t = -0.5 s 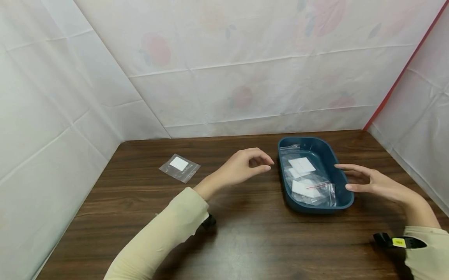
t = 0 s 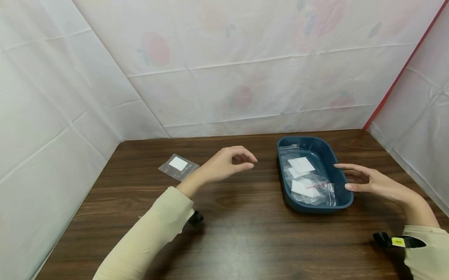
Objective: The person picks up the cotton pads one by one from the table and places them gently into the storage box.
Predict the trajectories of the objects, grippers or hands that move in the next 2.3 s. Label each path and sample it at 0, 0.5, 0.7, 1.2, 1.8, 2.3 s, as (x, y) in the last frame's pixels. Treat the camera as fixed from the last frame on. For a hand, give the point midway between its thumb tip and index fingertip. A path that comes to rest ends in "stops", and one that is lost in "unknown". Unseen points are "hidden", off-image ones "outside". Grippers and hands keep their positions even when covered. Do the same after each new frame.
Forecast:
left hand: (249, 164) (234, 165) (228, 165) (214, 163) (202, 167) (191, 168)

